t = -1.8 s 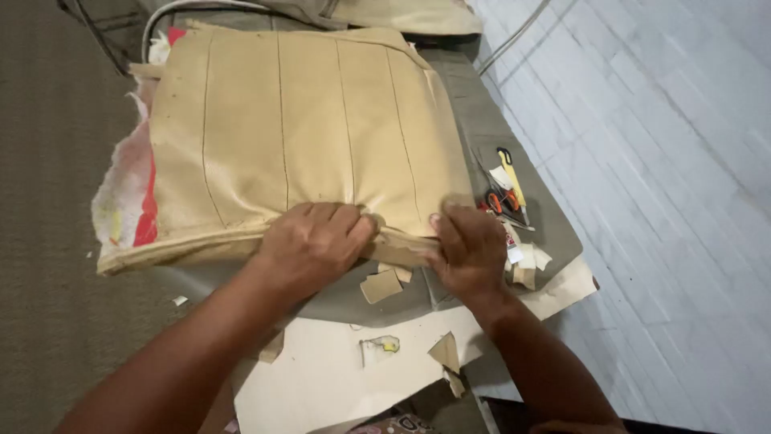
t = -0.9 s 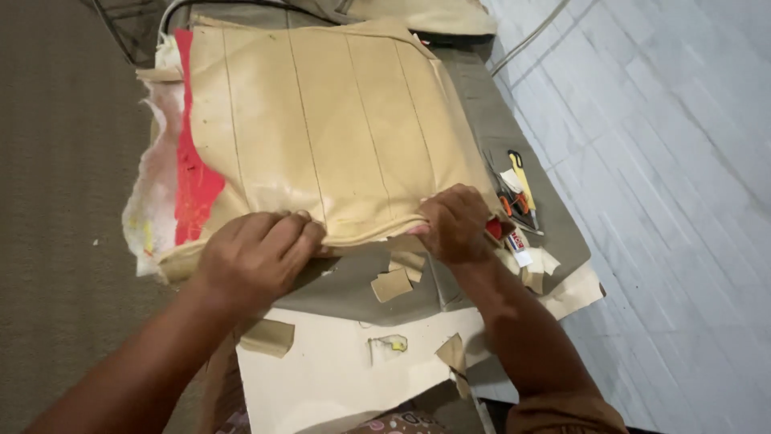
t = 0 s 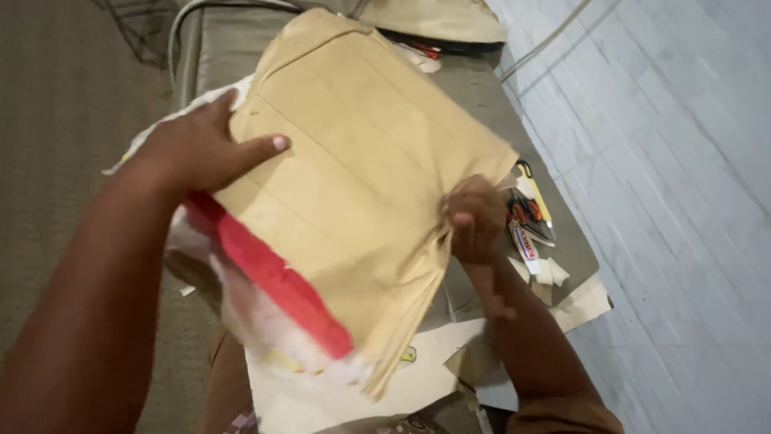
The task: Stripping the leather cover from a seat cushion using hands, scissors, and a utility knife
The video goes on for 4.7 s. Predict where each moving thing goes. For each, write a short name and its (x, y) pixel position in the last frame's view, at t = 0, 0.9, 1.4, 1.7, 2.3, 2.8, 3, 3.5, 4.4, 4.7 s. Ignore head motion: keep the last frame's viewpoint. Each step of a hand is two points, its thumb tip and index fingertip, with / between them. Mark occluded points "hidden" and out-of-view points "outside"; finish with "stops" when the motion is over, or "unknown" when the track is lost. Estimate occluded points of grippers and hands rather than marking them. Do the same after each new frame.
tan leather seat cushion cover with padding: (337, 193) (351, 171) (352, 168) (356, 171) (348, 166) (353, 169) (350, 168) (347, 161) (303, 155) (315, 166)
left hand: (286, 141)/(235, 87) (358, 273)/(376, 240) (374, 270)/(364, 267) (372, 247)/(360, 251) (367, 266)/(358, 241) (317, 235)/(292, 240) (320, 236)/(298, 236) (356, 290)/(349, 264) (313, 251)/(287, 227) (410, 337)/(397, 301)
right hand: (463, 216)/(452, 223) (380, 346)/(375, 307) (389, 260)/(393, 256) (391, 263)/(410, 262) (375, 258)/(384, 242) (404, 301)/(423, 257) (426, 278)/(436, 262) (480, 249)/(480, 244) (446, 172)/(461, 145) (462, 158)/(461, 137)

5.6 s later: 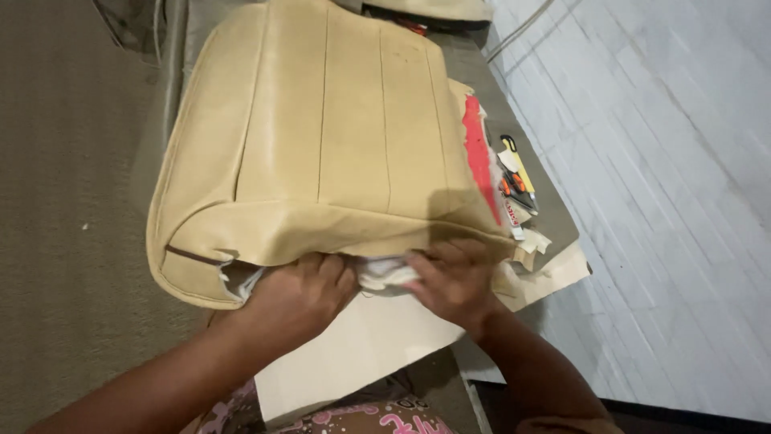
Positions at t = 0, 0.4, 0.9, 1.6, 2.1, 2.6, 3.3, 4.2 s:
tan leather seat cushion cover with padding: (323, 145) (327, 149) (329, 147) (299, 121) (296, 122) (297, 145) (306, 142) (297, 138)
left hand: (337, 286)/(345, 275) (405, 267)/(401, 233) (388, 223)/(387, 220) (397, 167)/(406, 153) (386, 191)/(378, 194) (406, 202)/(396, 211) (275, 251)/(318, 219) (293, 258)/(291, 241)
right hand: (407, 273)/(408, 256) (406, 259)/(415, 258) (425, 246)/(435, 207) (385, 195)/(409, 162) (394, 203)/(400, 194) (407, 219)/(414, 200) (405, 210)/(413, 215) (311, 275)/(315, 247)

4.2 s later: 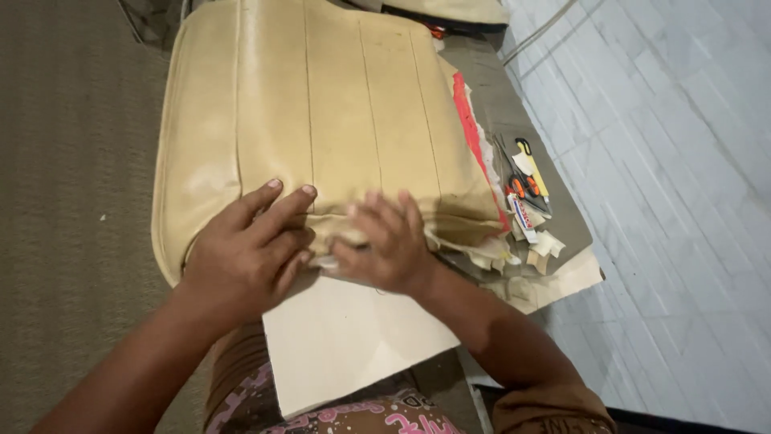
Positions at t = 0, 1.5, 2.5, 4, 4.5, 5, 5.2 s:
tan leather seat cushion cover with padding: (319, 133) (320, 129) (302, 124) (352, 164) (345, 153) stops
yellow and black utility knife: (532, 169) (532, 169) (532, 169) (536, 166) (543, 177) (478, 231) (458, 228)
left hand: (313, 250)/(311, 233) (371, 214)/(380, 180) (424, 214)/(407, 201) (289, 149)/(259, 80) (357, 237)/(381, 193) (363, 290)/(356, 247) (319, 264)/(306, 232)
right hand: (329, 268)/(334, 241) (385, 230)/(397, 184) (418, 211)/(417, 166) (532, 187)/(545, 172) (574, 194)/(550, 176) (461, 225)/(447, 205) (436, 232)/(420, 200)

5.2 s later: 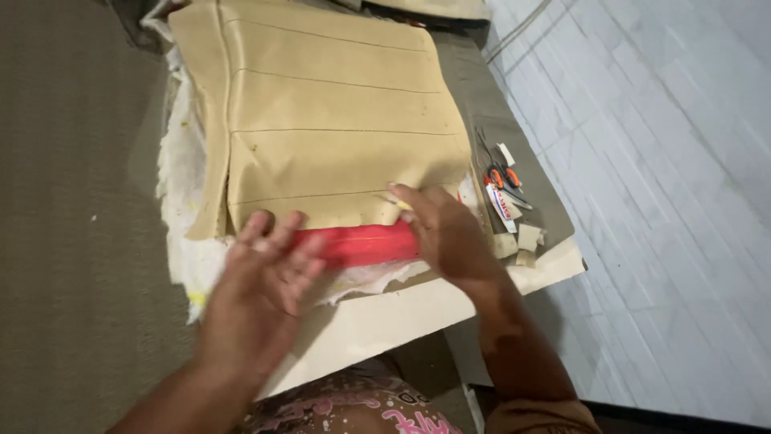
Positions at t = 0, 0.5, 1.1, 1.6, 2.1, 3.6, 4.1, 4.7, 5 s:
yellow and black utility knife: (428, 213) (415, 218) (325, 145) (352, 173) (364, 186) (386, 191) (422, 188) (427, 189) (445, 191)
left hand: (281, 244)/(275, 216) (221, 219)/(218, 220) (180, 193)/(215, 205) (255, 216)/(259, 235) (251, 216)/(255, 235) (302, 228)/(280, 226) (290, 229)/(282, 235) (291, 228)/(281, 243) (298, 223)/(291, 243)
right hand: (408, 219)/(392, 187) (375, 233)/(381, 193) (312, 160)/(285, 159) (330, 183)/(294, 169) (328, 200)/(299, 192) (345, 197)/(330, 192) (372, 201)/(347, 194) (383, 200)/(360, 193) (403, 198)/(382, 195)

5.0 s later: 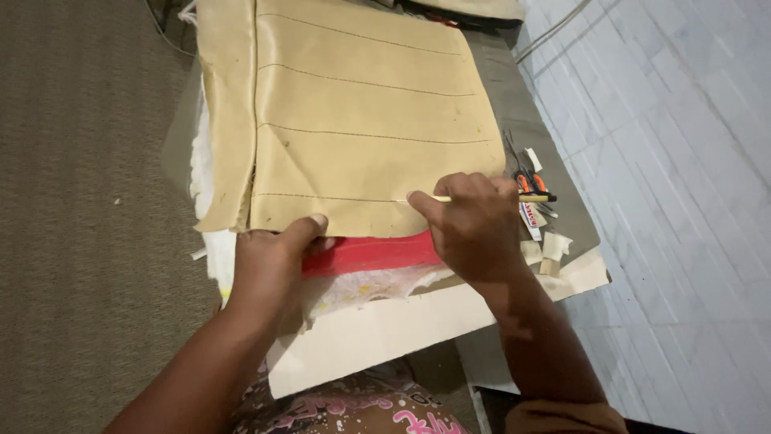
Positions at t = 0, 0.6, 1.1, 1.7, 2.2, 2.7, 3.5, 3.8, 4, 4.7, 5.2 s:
yellow and black utility knife: (479, 198) (475, 193) (511, 196) (536, 197) (512, 231) (539, 209) (561, 201) (583, 207) (526, 211) (441, 202) (381, 186)
left hand: (330, 224)/(321, 244) (389, 214)/(354, 214) (368, 208)/(335, 186) (364, 225)/(338, 206) (372, 227)/(352, 226) (449, 221)/(451, 237) (440, 221)/(460, 240) (440, 219)/(453, 239) (326, 213)/(343, 243) (302, 199)/(310, 216) (284, 207)/(282, 208)
right hand: (435, 204)/(415, 200) (433, 196)/(416, 192) (457, 196)/(442, 198) (492, 198)/(477, 195) (479, 219)/(475, 215) (503, 197)/(498, 197) (529, 191)/(506, 193) (546, 187)/(530, 187) (486, 197)/(477, 202) (408, 196)/(395, 191) (333, 191)/(315, 191)

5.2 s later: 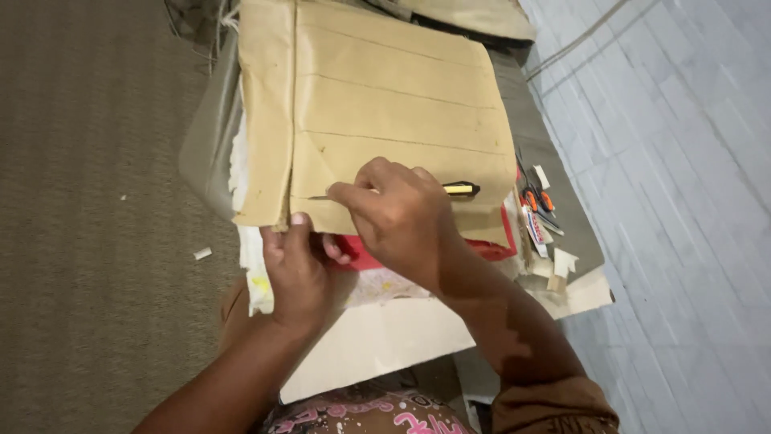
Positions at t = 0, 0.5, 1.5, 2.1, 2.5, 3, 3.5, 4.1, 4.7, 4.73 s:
yellow and black utility knife: (400, 193) (395, 190) (441, 177) (390, 126) (421, 125) (463, 135) (515, 145) (569, 160) (486, 210) (483, 208)
left hand: (303, 209)/(300, 210) (305, 214)/(297, 211) (286, 152)/(278, 148) (303, 142)/(281, 135) (315, 119)/(283, 111) (309, 126)/(276, 117) (309, 122)/(275, 116) (304, 124)/(275, 118) (383, 233)/(379, 231) (384, 228)/(379, 246)
right hand: (354, 195)/(336, 194) (343, 200)/(330, 198) (404, 173)/(392, 164) (341, 120)/(330, 125) (371, 125)/(358, 127) (421, 135)/(407, 135) (471, 143)/(455, 144) (534, 155)/(515, 160) (449, 203)/(435, 201) (444, 203)/(430, 202)

